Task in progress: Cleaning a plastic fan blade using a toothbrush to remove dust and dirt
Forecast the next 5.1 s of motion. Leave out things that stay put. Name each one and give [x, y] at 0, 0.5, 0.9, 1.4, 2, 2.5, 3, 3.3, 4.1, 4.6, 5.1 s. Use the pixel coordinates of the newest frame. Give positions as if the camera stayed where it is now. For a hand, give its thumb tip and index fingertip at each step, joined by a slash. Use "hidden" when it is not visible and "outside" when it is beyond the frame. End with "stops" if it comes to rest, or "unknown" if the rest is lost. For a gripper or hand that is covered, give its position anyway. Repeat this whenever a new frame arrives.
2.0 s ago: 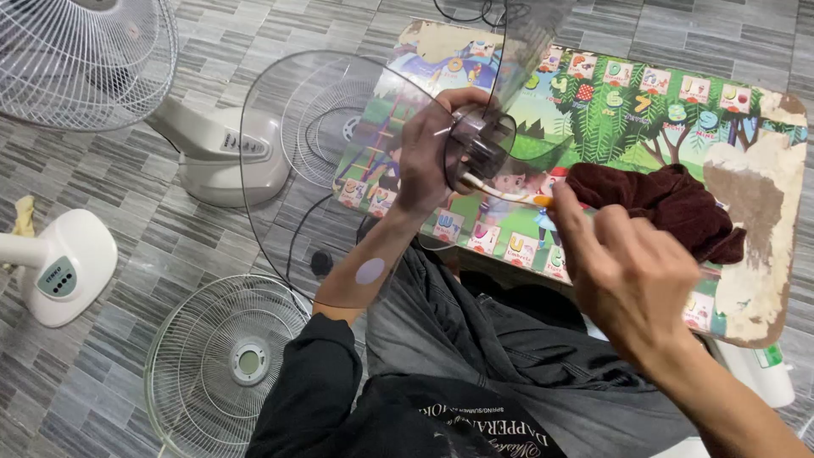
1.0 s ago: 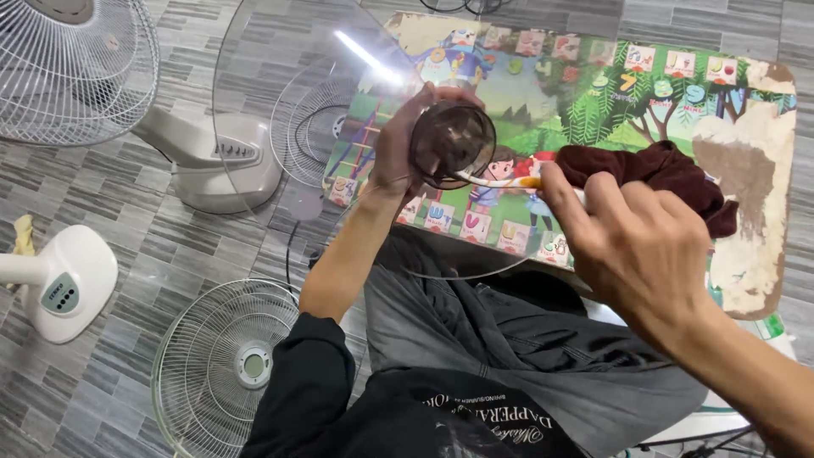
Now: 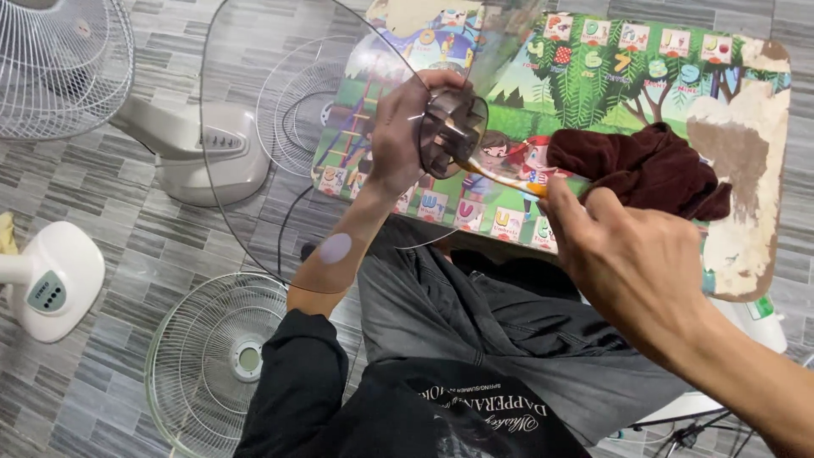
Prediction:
translucent plastic fan blade: [450, 130] [443, 131] [433, 124] [441, 146] [405, 146] [431, 131] [401, 122] [405, 119] [441, 143] [443, 143] [434, 136]
orange and white toothbrush: [532, 188] [526, 179] [532, 190] [487, 223] [506, 252] [477, 210] [503, 202] [530, 193] [504, 152] [491, 170] [506, 178]
left hand: [423, 85]/[461, 80] [436, 99]/[462, 83] [401, 93]/[442, 72] [406, 110]/[449, 94] [359, 93]/[417, 103] [375, 112]/[429, 82] [339, 100]/[398, 75] [369, 81]/[408, 79] [415, 89]/[455, 95] [418, 89]/[458, 94] [397, 87]/[443, 87]
right hand: [562, 197]/[561, 169] [543, 187]/[549, 162] [557, 195]/[554, 174] [508, 243]/[512, 260] [525, 280]/[509, 270] [488, 232]/[501, 239] [526, 212]/[501, 245] [559, 194]/[554, 173] [572, 122]/[578, 130] [539, 137]/[543, 141] [542, 179]/[535, 152]

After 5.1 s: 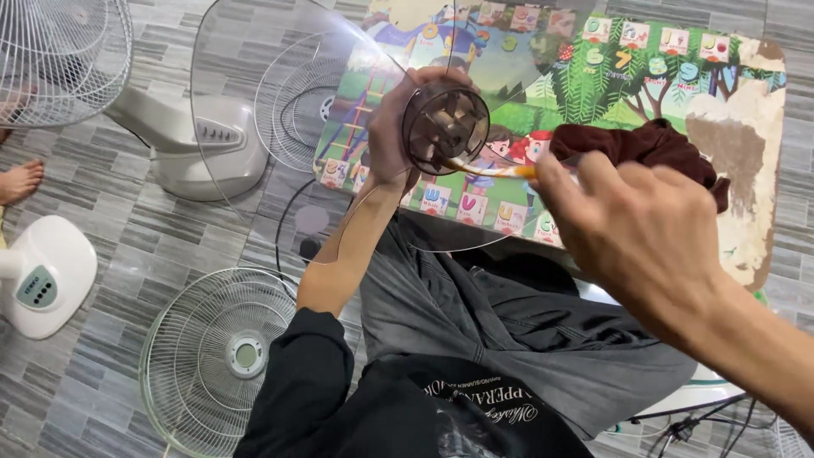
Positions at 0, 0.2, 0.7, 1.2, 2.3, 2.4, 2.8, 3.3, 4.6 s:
translucent plastic fan blade: [445, 127] [450, 134] [457, 152] [449, 139] [404, 143] [399, 142] [404, 157] [447, 161] [435, 151]
orange and white toothbrush: [519, 172] [518, 161] [512, 188] [531, 198] [659, 199] [687, 227] [660, 260] [605, 268] [499, 205]
left hand: [409, 76]/[457, 77] [438, 95]/[461, 88] [440, 103]/[487, 112] [414, 94]/[463, 87] [355, 105]/[413, 99] [362, 108]/[425, 103] [394, 207]/[364, 120] [401, 115]/[472, 121] [378, 120]/[433, 111]
right hand: [555, 173]/[549, 145] [584, 140]/[556, 119] [591, 166]/[528, 135] [553, 208]/[579, 227] [667, 217]/[671, 227] [697, 247]/[696, 267] [657, 278]/[667, 294] [612, 290]/[606, 291] [510, 230]/[510, 243]

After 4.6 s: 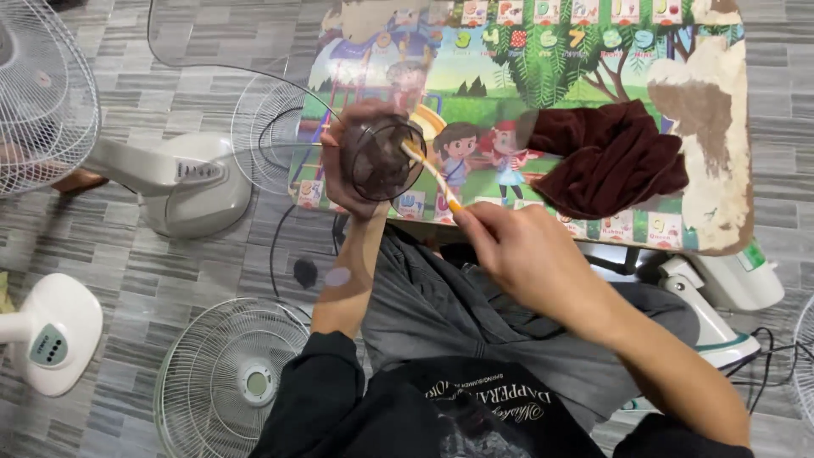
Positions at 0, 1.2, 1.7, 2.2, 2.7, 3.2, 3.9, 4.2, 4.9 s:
translucent plastic fan blade: [383, 156] [398, 149] [405, 160] [394, 156] [388, 146] [372, 139] [368, 143] [375, 142] [340, 147]
orange and white toothbrush: [450, 200] [490, 189] [462, 161] [483, 192] [480, 162] [471, 197] [448, 196] [444, 204] [599, 198]
left hand: [321, 134]/[374, 117] [361, 100]/[407, 100] [386, 102]/[431, 124] [363, 118]/[402, 110] [347, 110]/[391, 98] [317, 107]/[364, 85] [305, 130]/[357, 99] [318, 139]/[364, 109] [280, 128]/[317, 98]
right hand: [462, 223]/[467, 235] [504, 197]/[522, 200] [511, 120]/[503, 100] [499, 198]/[521, 210] [505, 158]/[529, 147] [484, 202]/[498, 197] [470, 210]/[493, 217] [460, 221]/[477, 242] [607, 218]/[606, 215]

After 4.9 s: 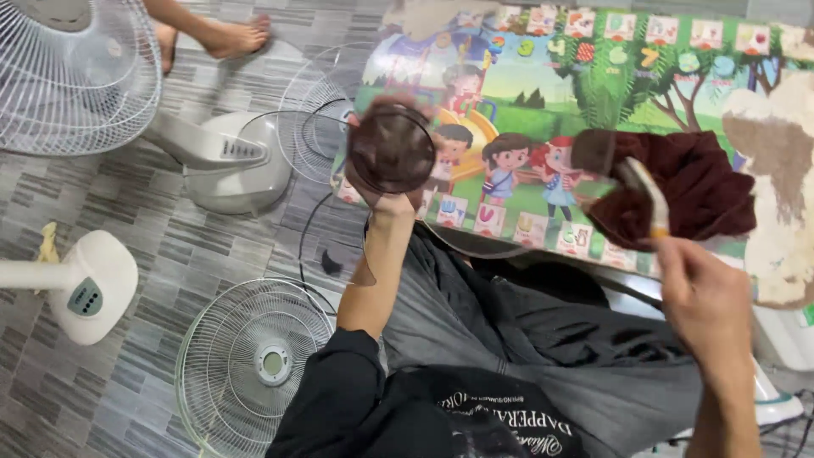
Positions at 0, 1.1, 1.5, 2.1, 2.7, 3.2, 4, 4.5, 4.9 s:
translucent plastic fan blade: [392, 148] [509, 189] [489, 182] [482, 189] [483, 183] [463, 165] [434, 177] [418, 199] [419, 214]
orange and white toothbrush: [659, 226] [563, 210] [563, 230] [562, 247] [570, 247] [744, 216] [694, 177] [639, 248] [495, 248]
left hand: [334, 123]/[375, 96] [489, 131]/[529, 151] [468, 131]/[505, 138] [460, 142]/[502, 144] [463, 148]/[487, 138] [436, 118]/[484, 124] [393, 152]/[432, 137] [376, 176]/[415, 158] [377, 200]/[414, 181]
right hand: [666, 249]/[664, 245] [596, 187]/[616, 167] [611, 242]/[612, 214] [580, 264]/[611, 257] [578, 267]/[632, 282] [760, 229]/[771, 198] [693, 187]/[702, 210] [650, 278]/[633, 264] [506, 259]/[515, 250]

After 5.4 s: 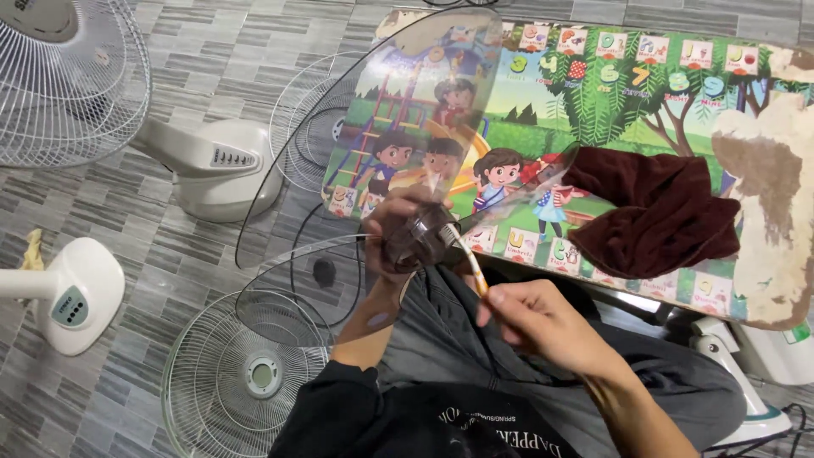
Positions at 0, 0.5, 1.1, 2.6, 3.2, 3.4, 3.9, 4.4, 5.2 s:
translucent plastic fan blade: [417, 238] [420, 233] [412, 233] [425, 220] [416, 214] [405, 208] [421, 206] [407, 210] [429, 209]
orange and white toothbrush: [480, 280] [486, 270] [494, 277] [473, 255] [465, 255] [515, 259] [516, 223] [508, 247] [525, 226]
left hand: [369, 224]/[416, 215] [379, 226]/[424, 219] [364, 215]/[403, 200] [379, 216]/[421, 191] [369, 205]/[400, 183] [354, 195]/[387, 174] [416, 233]/[417, 162] [350, 194]/[398, 178] [389, 182]/[426, 176]
right hand: [494, 294]/[486, 332] [496, 287]/[497, 277] [506, 294]/[501, 283] [479, 281]/[475, 265] [470, 283]/[466, 268] [529, 288]/[525, 268] [559, 219]/[547, 191] [532, 266]/[509, 265] [559, 237]/[550, 207]

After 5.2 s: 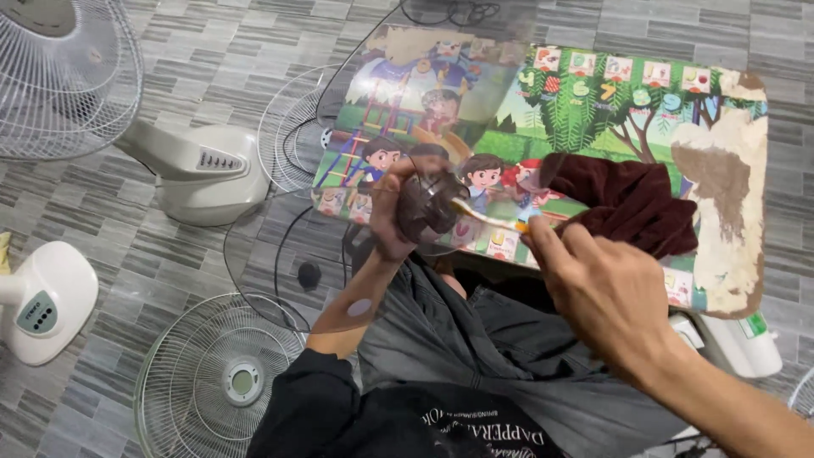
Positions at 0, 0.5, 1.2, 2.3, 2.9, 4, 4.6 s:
translucent plastic fan blade: [430, 206] [433, 190] [449, 199] [423, 198] [429, 219] [445, 230] [451, 235]
orange and white toothbrush: [518, 226] [545, 201] [521, 224] [577, 220] [686, 318] [539, 276] [533, 278]
left hand: [394, 178]/[429, 175] [394, 158]/[432, 148] [427, 175]/[441, 157] [415, 193]/[404, 173] [388, 201]/[423, 190] [409, 216]/[432, 212] [434, 226]/[422, 210]
right hand: [548, 237]/[541, 209] [569, 208]/[577, 170] [532, 243]/[520, 240] [595, 237]/[591, 226] [690, 331]/[691, 343] [555, 288]/[553, 258] [548, 290]/[548, 269]

